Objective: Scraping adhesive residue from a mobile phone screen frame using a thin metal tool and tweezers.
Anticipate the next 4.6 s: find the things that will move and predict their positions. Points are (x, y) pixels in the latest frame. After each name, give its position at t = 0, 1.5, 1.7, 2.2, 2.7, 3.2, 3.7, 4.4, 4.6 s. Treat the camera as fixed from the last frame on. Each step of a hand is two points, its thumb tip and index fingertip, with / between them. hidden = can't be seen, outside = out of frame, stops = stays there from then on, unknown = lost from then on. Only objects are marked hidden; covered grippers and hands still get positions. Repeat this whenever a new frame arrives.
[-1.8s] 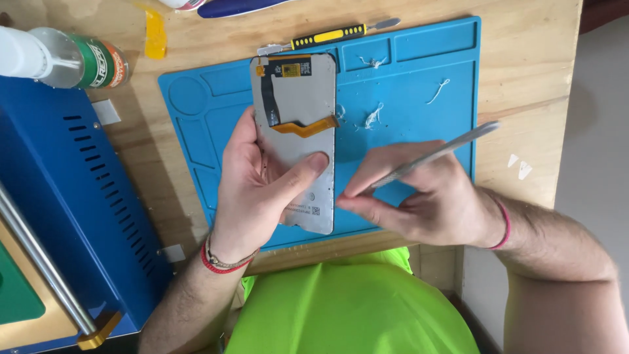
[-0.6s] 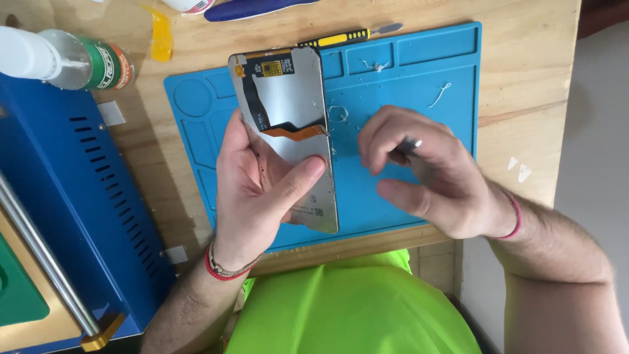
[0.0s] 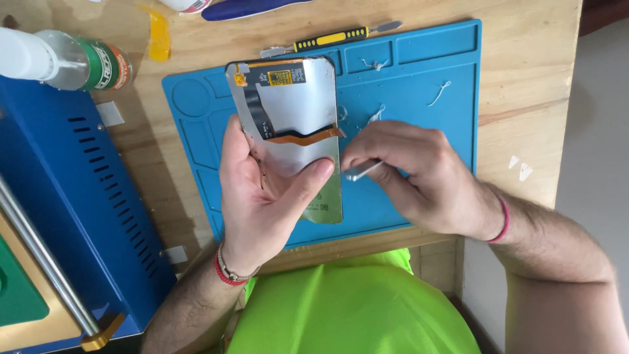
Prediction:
phone screen panel with orange flex cable: (293, 141) (285, 146) (285, 139) (287, 143) (302, 148) (293, 141) (297, 143) (301, 147) (304, 154)
thin metal scalpel: (364, 169) (411, 151) (403, 149) (362, 177) (357, 179) (370, 165) (381, 171) (360, 180) (358, 179)
left hand: (330, 163)/(283, 135) (328, 165)/(271, 143) (325, 158)/(278, 121) (328, 162)/(272, 146) (338, 164)/(291, 147) (329, 162)/(289, 117) (325, 160)/(301, 121) (338, 166)/(287, 148) (345, 171)/(292, 157)
right hand: (361, 161)/(345, 167) (388, 150)/(393, 166) (384, 145)/(377, 152) (348, 178)/(343, 176) (348, 173)/(350, 176) (358, 163)/(366, 169) (356, 164)/(343, 162) (347, 177)/(354, 175) (354, 166)/(355, 173)

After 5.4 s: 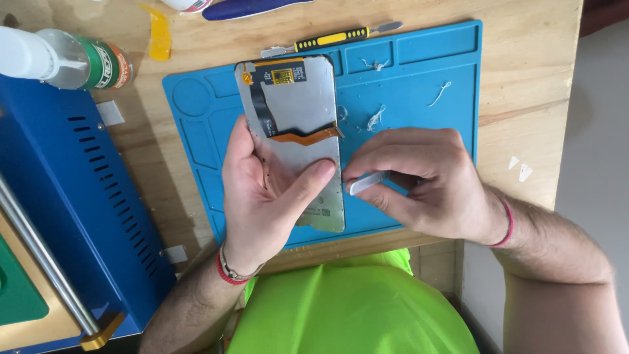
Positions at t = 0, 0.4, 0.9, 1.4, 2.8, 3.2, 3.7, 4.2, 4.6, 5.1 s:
phone screen panel with orange flex cable: (296, 144) (296, 147) (306, 154) (303, 151) (285, 144) (296, 143) (306, 149) (297, 144) (312, 152) (317, 156)
thin metal scalpel: (370, 180) (366, 179) (365, 177) (409, 127) (431, 119) (449, 92) (454, 114) (440, 128) (451, 130) (443, 125)
left hand: (329, 166)/(293, 119) (336, 169)/(290, 131) (346, 172)/(293, 161) (336, 173)/(302, 124) (311, 156)/(286, 122) (342, 189)/(288, 119) (342, 175)/(296, 131) (335, 172)/(285, 128) (337, 176)/(307, 116) (341, 180)/(315, 131)
right hand: (353, 187)/(348, 176) (352, 185)/(345, 176) (355, 173)/(350, 172) (384, 141)/(387, 122) (395, 159)/(386, 134) (399, 139)/(409, 116) (376, 169)/(390, 143) (363, 190)/(372, 164) (370, 188)/(384, 164) (371, 188)/(380, 162)

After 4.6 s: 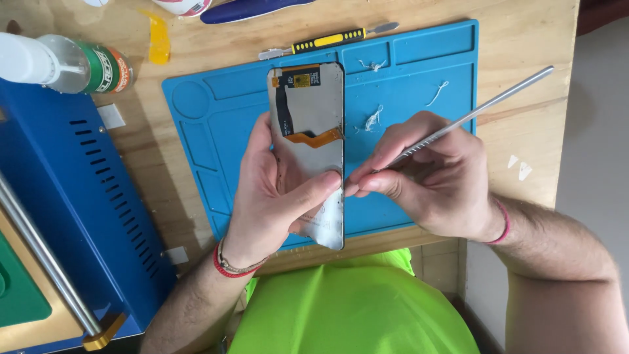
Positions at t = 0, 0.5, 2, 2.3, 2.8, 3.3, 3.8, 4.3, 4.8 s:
thin metal scalpel: (445, 130) (437, 124) (411, 146) (423, 125) (415, 133) (415, 135) (413, 133) (434, 124) (422, 124)
left hand: (334, 176)/(304, 117) (337, 180)/(312, 132) (336, 178)/(300, 128) (341, 182)/(308, 127) (339, 182)/(306, 129) (341, 180)/(305, 135) (337, 178)/(303, 126) (337, 177)/(290, 130) (333, 170)/(289, 128)
right hand: (366, 188)/(380, 164) (367, 188)/(377, 162) (353, 212)/(356, 195) (364, 192)/(370, 167) (359, 204)/(363, 180) (359, 204)/(363, 180) (360, 197)/(363, 179) (360, 183)/(371, 160) (354, 181)/(362, 165)

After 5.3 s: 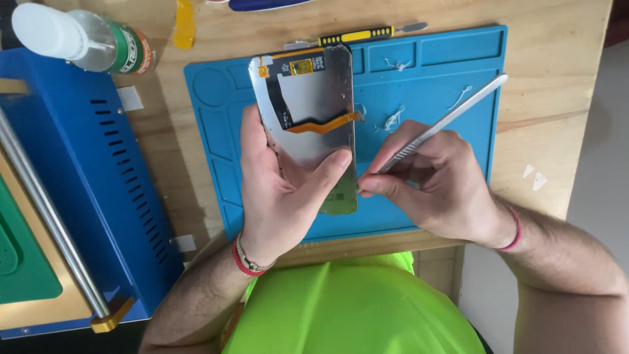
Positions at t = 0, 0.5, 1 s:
phone screen panel with orange flex cable: (310, 134) (335, 147) (333, 149)
thin metal scalpel: (430, 133) (486, 98) (470, 102)
left hand: (347, 153)/(300, 112) (355, 163)/(328, 123) (351, 168)/(325, 122)
right hand: (364, 186)/(371, 173) (389, 146)/(411, 130) (378, 141)/(402, 127)

